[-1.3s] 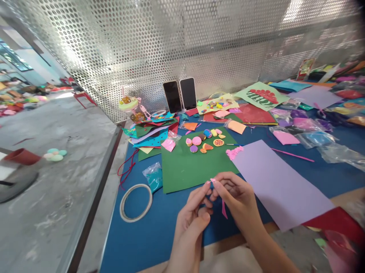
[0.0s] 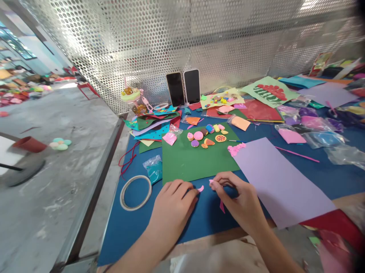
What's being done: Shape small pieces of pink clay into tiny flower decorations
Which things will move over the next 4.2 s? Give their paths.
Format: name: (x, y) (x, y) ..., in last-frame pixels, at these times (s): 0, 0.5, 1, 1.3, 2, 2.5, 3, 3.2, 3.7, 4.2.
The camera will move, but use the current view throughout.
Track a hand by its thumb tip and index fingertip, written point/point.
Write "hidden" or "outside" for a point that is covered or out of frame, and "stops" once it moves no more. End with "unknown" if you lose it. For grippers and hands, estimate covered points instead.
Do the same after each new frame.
small pink clay flower: (211, 182) (207, 183) (208, 183) (207, 185) (207, 187) (214, 181) (210, 177) (212, 175) (213, 176) (208, 178)
pink plastic clay knife: (222, 203) hidden hidden hidden hidden (223, 199) (223, 207) (225, 205) (224, 174) (222, 190)
small flat piece of pink clay: (201, 189) (201, 189) (202, 188) (202, 188) (202, 189) (207, 194) (228, 225) stops
left hand: (195, 196)/(199, 193) (200, 191)/(200, 189) (201, 189)/(199, 189) (200, 190)/(199, 190) (194, 191)/(195, 193) (206, 188)/(208, 191) (207, 184)/(207, 182) (206, 184)/(208, 179) (214, 195)/(211, 180) (212, 197)/(208, 181)
right hand: (215, 182)/(214, 185) (210, 184)/(209, 187) (211, 185)/(209, 187) (211, 186)/(210, 189) (210, 188)/(209, 194) (215, 182)/(215, 186) (210, 178)/(210, 181) (213, 177)/(212, 182) (214, 180)/(212, 182) (212, 183)/(208, 184)

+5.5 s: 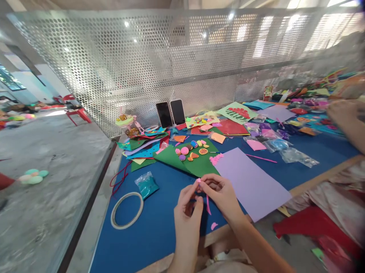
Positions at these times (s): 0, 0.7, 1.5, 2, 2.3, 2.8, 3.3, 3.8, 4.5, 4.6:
small pink clay flower: (199, 180) (205, 183) (206, 177) (207, 177) (201, 179) (202, 178) (201, 179) (201, 194) (201, 198) (200, 198)
pink plastic clay knife: (208, 201) (207, 204) (203, 199) (204, 197) (205, 196) (203, 194) (202, 193) (206, 199) (207, 186) (207, 186)
small flat piece of pink clay: (214, 226) (216, 227) (217, 229) (200, 200) (190, 182) (192, 181) (190, 182) (193, 188) (196, 196) (196, 196)
left hand: (201, 197)/(201, 184) (214, 231)/(217, 228) (211, 225)/(214, 237) (196, 201)/(197, 203) (189, 181)/(190, 182) (192, 183)/(193, 181) (191, 186)/(193, 188) (195, 199)/(195, 203) stops
right hand: (197, 186)/(200, 184) (204, 183)/(205, 184) (203, 179)/(206, 181) (205, 177)/(207, 180) (200, 180)/(201, 183) (201, 178)/(200, 183) (198, 178)/(199, 185) (204, 195)/(202, 198) (205, 197)/(204, 203) (204, 199)/(203, 203)

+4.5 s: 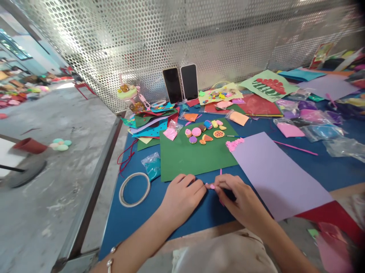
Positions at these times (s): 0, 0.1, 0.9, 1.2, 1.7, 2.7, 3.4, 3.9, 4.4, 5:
small pink clay flower: (212, 187) (212, 187) (212, 190) (213, 182) (214, 170) (212, 173) (215, 177) (221, 175) (216, 178) (218, 182)
pink plastic clay knife: (221, 175) (221, 175) (221, 176) (222, 194) (221, 193) (219, 193) (220, 193) (222, 194) (222, 195) (225, 200)
small flat piece of pink clay: (207, 186) (207, 185) (208, 188) (207, 188) (207, 187) (207, 186) (207, 186) (209, 187) (209, 190) (210, 194)
left hand: (205, 189)/(202, 191) (205, 189)/(202, 191) (193, 189)/(202, 180) (196, 186)/(201, 176) (209, 194)/(212, 177) (210, 194)/(216, 180) (208, 190)/(214, 180) (203, 192)/(206, 189) (207, 189)/(206, 188) (210, 188)/(208, 187)
right hand: (218, 187)/(216, 193) (217, 188)/(214, 193) (218, 190)/(213, 194) (216, 182)/(215, 186) (214, 171)/(214, 173) (216, 177)/(212, 176) (216, 179)/(216, 181) (222, 177)/(223, 178) (220, 179)/(219, 184) (223, 183)/(220, 185)

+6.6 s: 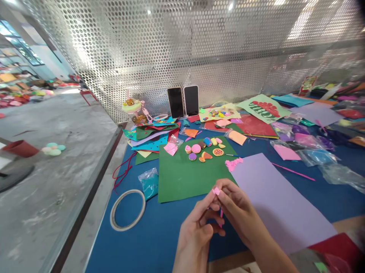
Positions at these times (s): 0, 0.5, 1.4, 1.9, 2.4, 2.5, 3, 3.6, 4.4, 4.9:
small pink clay flower: (217, 191) (219, 191) (223, 195) (226, 197) (222, 201) (221, 202) (218, 206) (221, 204) (217, 207) (222, 206)
pink plastic clay knife: (221, 214) (223, 207) (225, 210) (224, 216) (224, 218) (224, 217) (224, 215) (224, 214) (225, 220) (229, 227)
left hand: (212, 224)/(212, 195) (219, 227)/(216, 194) (227, 228)/(221, 198) (220, 214)/(222, 194) (203, 213)/(206, 209) (205, 211)/(206, 209) (209, 209)/(207, 209) (208, 204)/(207, 205) (207, 212)/(207, 210) (205, 201)/(202, 203)
right hand: (217, 190)/(215, 194) (221, 192)/(221, 196) (227, 197)/(224, 198) (228, 199)/(227, 202) (226, 203)/(223, 206) (225, 204)/(221, 206) (223, 206)/(220, 210) (225, 205)/(222, 208) (221, 208)/(219, 212) (226, 209)/(225, 212)

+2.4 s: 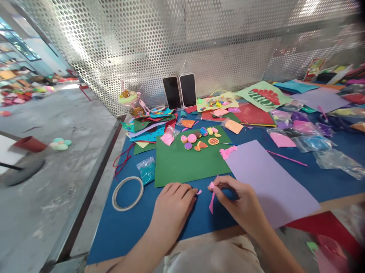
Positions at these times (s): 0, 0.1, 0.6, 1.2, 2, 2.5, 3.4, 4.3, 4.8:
small pink clay flower: (212, 186) (211, 187) (208, 190) (211, 188) (208, 192) (210, 190) (220, 190) (218, 185) (214, 185)
pink plastic clay knife: (212, 200) (213, 199) (213, 198) (213, 197) (214, 202) (216, 208) (216, 204) (215, 202) (215, 201)
left hand: (195, 197)/(198, 193) (197, 195)/(198, 194) (200, 194)/(198, 193) (199, 189)/(199, 190) (199, 196)/(198, 194) (196, 186)/(194, 188) (193, 200)/(202, 193) (194, 198)/(203, 182) (206, 217)/(211, 188)
right hand: (214, 187)/(212, 190) (214, 188)/(210, 190) (213, 190)/(210, 194) (214, 189)/(212, 192) (212, 192)/(209, 196) (214, 193)/(213, 195) (221, 192)/(220, 194) (216, 187)/(215, 190) (213, 185)/(210, 189)

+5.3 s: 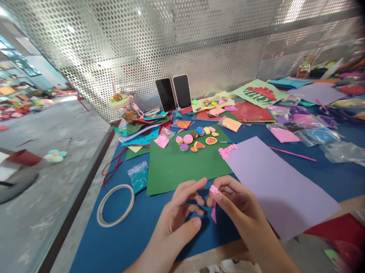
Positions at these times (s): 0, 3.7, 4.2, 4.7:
small pink clay flower: (214, 190) hidden hidden (226, 146)
pink plastic clay knife: (214, 209) hidden hidden (209, 192)

